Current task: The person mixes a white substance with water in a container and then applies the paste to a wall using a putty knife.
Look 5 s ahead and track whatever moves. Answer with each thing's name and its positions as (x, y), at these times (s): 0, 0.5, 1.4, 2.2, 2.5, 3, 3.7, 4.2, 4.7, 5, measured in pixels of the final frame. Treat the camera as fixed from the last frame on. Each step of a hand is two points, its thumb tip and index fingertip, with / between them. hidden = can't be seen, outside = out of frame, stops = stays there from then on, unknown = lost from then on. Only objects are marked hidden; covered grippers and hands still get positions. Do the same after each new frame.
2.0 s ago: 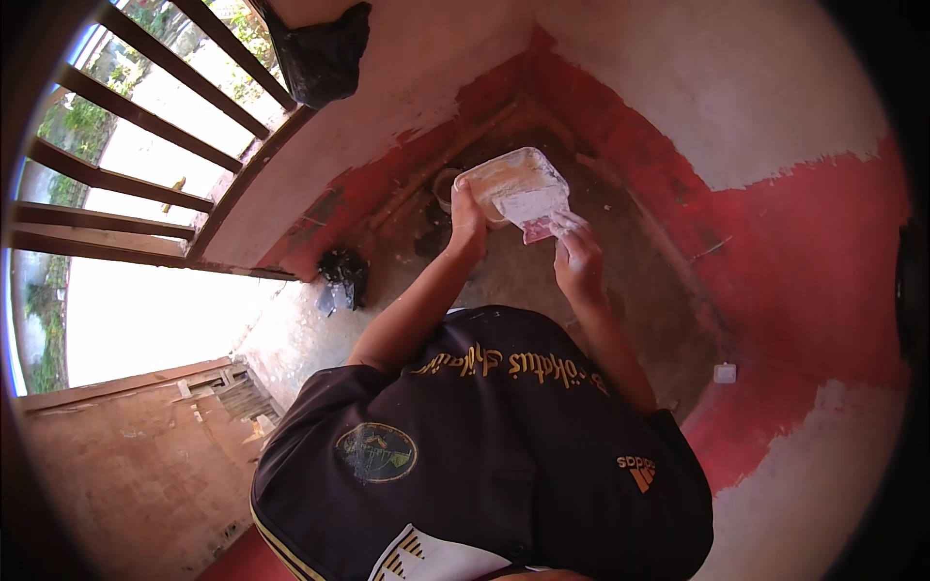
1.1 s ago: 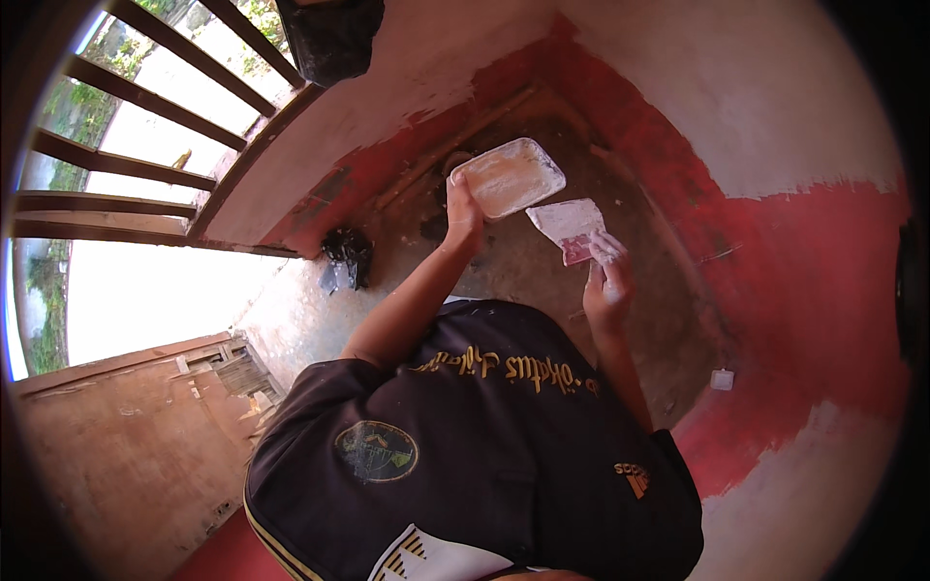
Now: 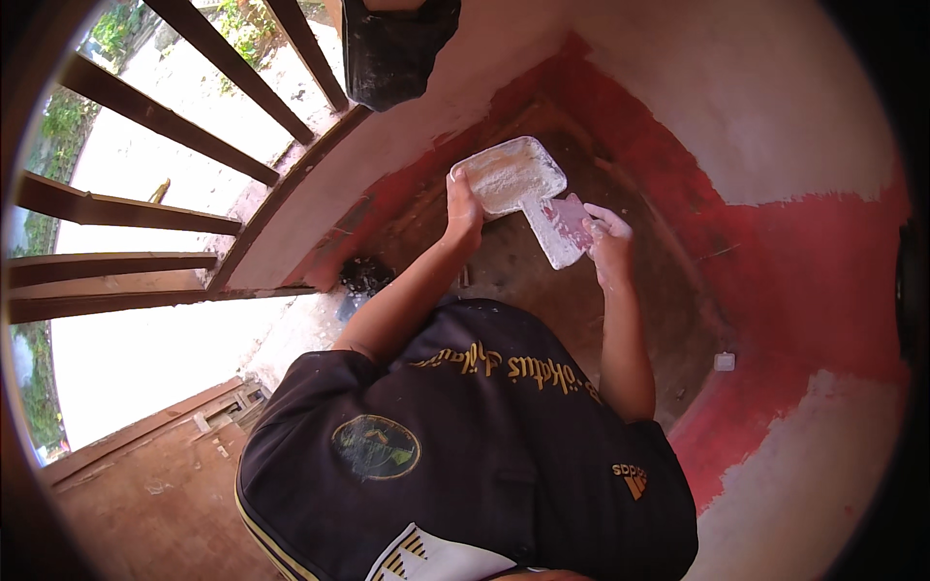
rectangular plastic tray of white paste: (509, 177) (489, 175) (478, 169) (473, 168) (472, 168) (472, 164) (477, 173) (481, 182) (480, 188) (496, 200)
pink plastic putty knife: (561, 228) (535, 234) (516, 222) (562, 225) (527, 226) (548, 226) (535, 216) (531, 213) (570, 192) (559, 188)
left hand: (459, 171)/(476, 169) (441, 167)/(456, 166) (431, 160)/(444, 159) (427, 157)/(440, 155) (425, 156)/(439, 155) (422, 156)/(436, 154) (438, 165)/(447, 162) (438, 171)/(450, 171) (428, 173)/(447, 170) (454, 175)/(474, 177)
right hand: (583, 221)/(581, 208) (559, 227)/(560, 215) (542, 218)/(544, 206) (583, 228)/(588, 215) (551, 221)/(573, 198) (572, 226)/(599, 210) (561, 212)/(590, 193) (558, 211)/(587, 188) (588, 213)/(607, 202) (582, 204)/(588, 193)

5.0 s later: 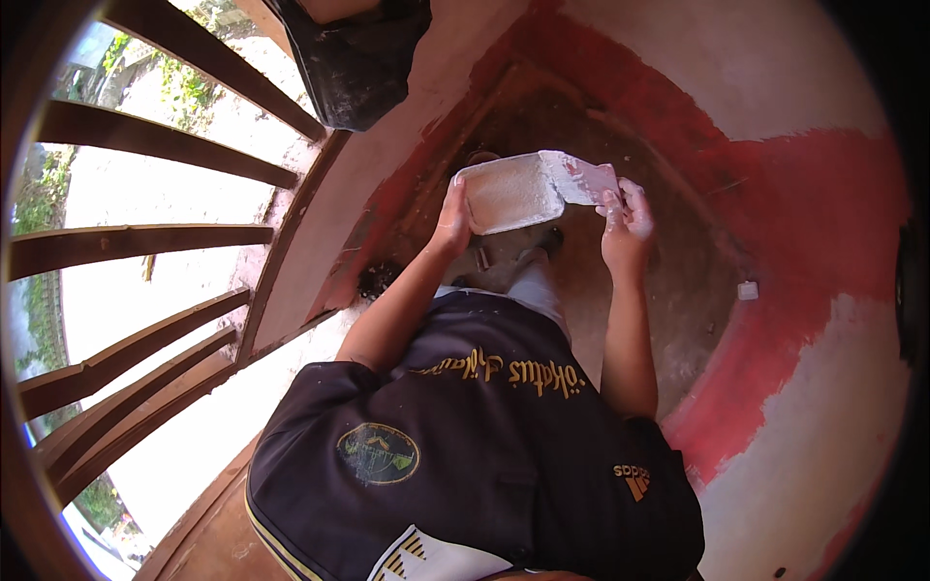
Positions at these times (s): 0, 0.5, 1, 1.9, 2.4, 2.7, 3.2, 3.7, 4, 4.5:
rectangular plastic tray of white paste: (510, 193) (549, 188) (565, 177) (475, 189) (462, 221) (452, 230) (458, 229) (458, 226) (457, 227) (463, 220)
pink plastic putty knife: (581, 179) (573, 149) (563, 148) (456, 176) (437, 212) (429, 220) (433, 221) (433, 218) (432, 220) (438, 211)
left hand: (460, 177)/(480, 172) (518, 160)/(531, 166) (545, 153)/(553, 159) (450, 182)/(449, 187) (435, 224)/(437, 226) (429, 231)/(430, 235) (434, 231)/(433, 234) (433, 227)/(431, 230) (432, 229)/(429, 233) (439, 222)/(437, 225)
right hand: (608, 193)/(612, 179) (589, 163)/(578, 148) (590, 151)/(580, 140) (554, 185)/(556, 176) (511, 184)/(512, 177) (493, 175)/(493, 169) (494, 175)/(493, 170) (492, 178)/(493, 180) (489, 179)/(488, 174) (500, 175)/(501, 175)

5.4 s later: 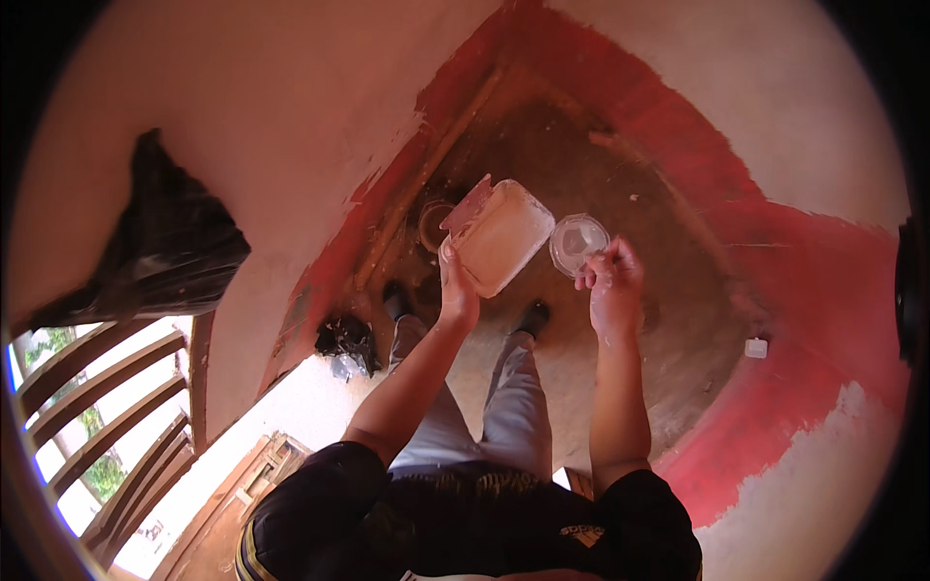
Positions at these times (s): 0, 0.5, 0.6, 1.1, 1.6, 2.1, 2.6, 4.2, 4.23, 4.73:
rectangular plastic tray of white paste: (501, 238) (504, 280) (499, 283) (501, 264) (491, 269) (496, 263) (497, 253) (500, 222) stops
pink plastic putty knife: (468, 206) (471, 217) (469, 215) (464, 189) (456, 197) (449, 190) (450, 182) (452, 162) stops
small clear plastic cup: (578, 244) (622, 322) (624, 327) (626, 303) (579, 269) (550, 242) (516, 244) (568, 162) (568, 161) (565, 207)
left hand: (444, 246)/(460, 227) (422, 288)/(448, 243) (414, 286)/(443, 245) (407, 267)/(437, 225) (401, 272)/(430, 228) (394, 267)/(428, 222) (400, 254)/(433, 212) (401, 231)/(441, 193) stops
right hand: (592, 250)/(603, 264) (648, 328)/(663, 357) (657, 335)/(672, 365) (671, 296)/(695, 336) (627, 252)/(652, 291) (590, 230)/(625, 263) (548, 226)/(598, 262) (603, 135)/(642, 171) (608, 138)/(645, 170) (610, 179)/(658, 217)

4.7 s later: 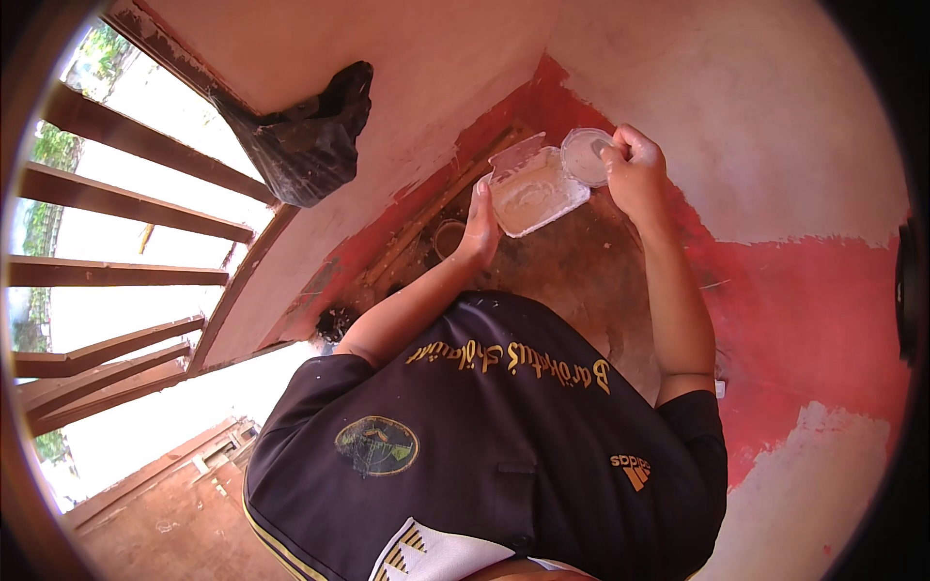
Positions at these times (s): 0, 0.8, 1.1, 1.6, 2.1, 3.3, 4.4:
small clear plastic cup: (587, 157) (581, 146) (585, 141) (573, 132) (545, 139) (546, 172) (588, 173)
right hand: (604, 148)/(622, 161) (596, 135)/(616, 150) (600, 130)/(617, 143) (592, 125)/(607, 136) (569, 133)/(586, 142) (568, 170)/(585, 177) (606, 167)/(618, 175)

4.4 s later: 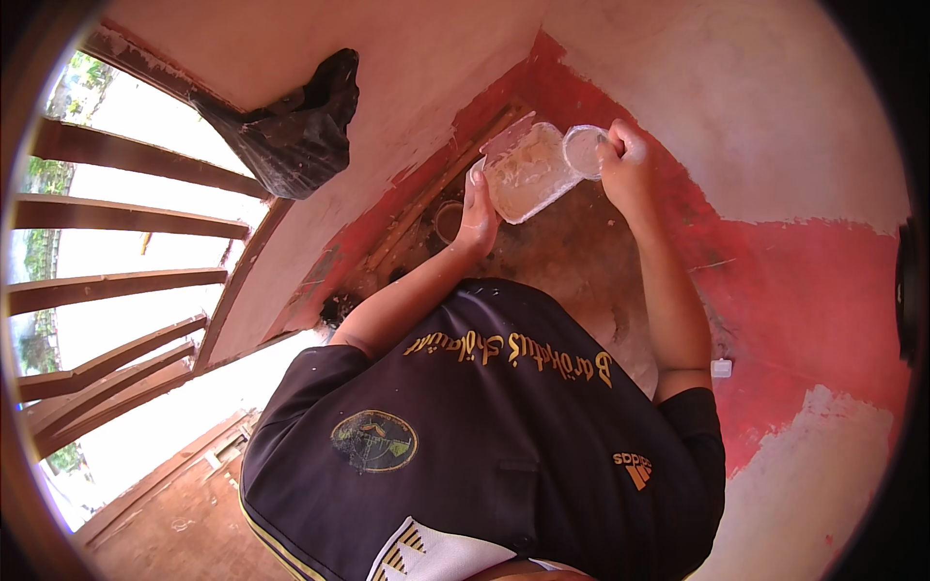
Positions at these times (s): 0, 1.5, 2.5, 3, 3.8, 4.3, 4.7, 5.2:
rectangular plastic tray of white paste: (529, 174) (540, 190) (539, 188) (538, 189) (532, 191) (531, 192) stops
pink plastic putty knife: (507, 138) (522, 150) (522, 150) (515, 151) (505, 154) hidden hidden hidden
small clear plastic cup: (587, 153) (589, 134) (586, 129) (558, 136) (530, 140) (522, 145) (515, 146) (510, 151)
left hand: (475, 172)/(489, 156) (479, 180)/(500, 170) (480, 178)/(502, 170) (480, 176)/(500, 169) (484, 172)/(509, 164) unknown
right hand: (606, 146)/(618, 154) (609, 130)/(623, 137) (605, 120)/(620, 127) (576, 130)/(587, 135) (550, 135)/(561, 139) (540, 139)/(551, 141) (534, 142)/(547, 144) (532, 143)/(545, 148)

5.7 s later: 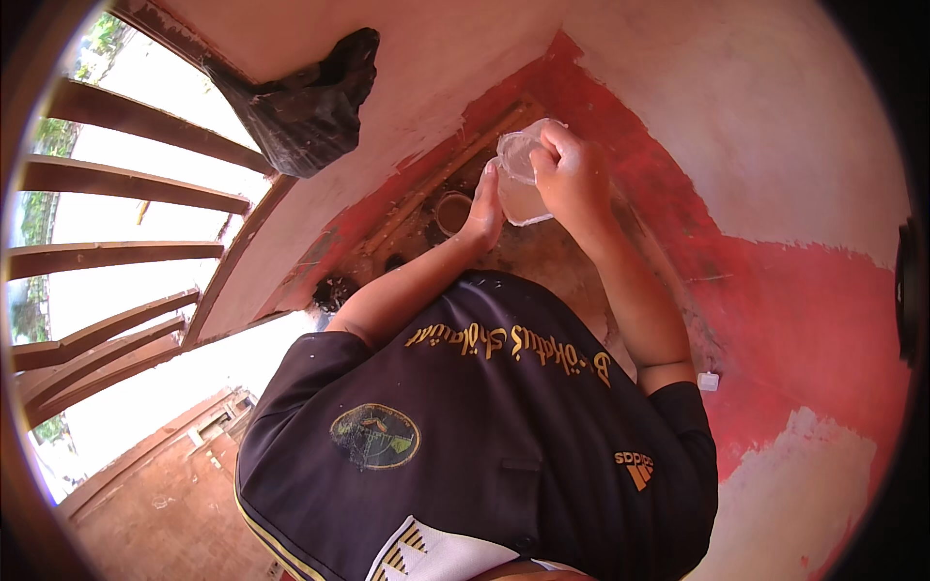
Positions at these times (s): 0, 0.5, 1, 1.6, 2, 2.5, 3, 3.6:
rectangular plastic tray of white paste: (531, 188) (528, 185) (528, 179) (528, 178) (527, 179) (508, 174) (483, 183) (415, 227)
pink plastic putty knife: hidden (503, 143) (507, 142) (510, 141) (507, 141) (486, 136) (457, 150) (384, 207)
small clear plastic cup: (522, 154) (529, 147) (544, 139) (561, 138) (586, 139) (608, 178) (563, 225) (496, 272)
right hand: (543, 151)/(556, 156) (550, 145)/(561, 149) (560, 136)/(556, 131) (578, 136)/(586, 140) (602, 138)/(611, 151) (617, 182)/(622, 190) (573, 228)/(573, 230) (506, 276)/(510, 274)

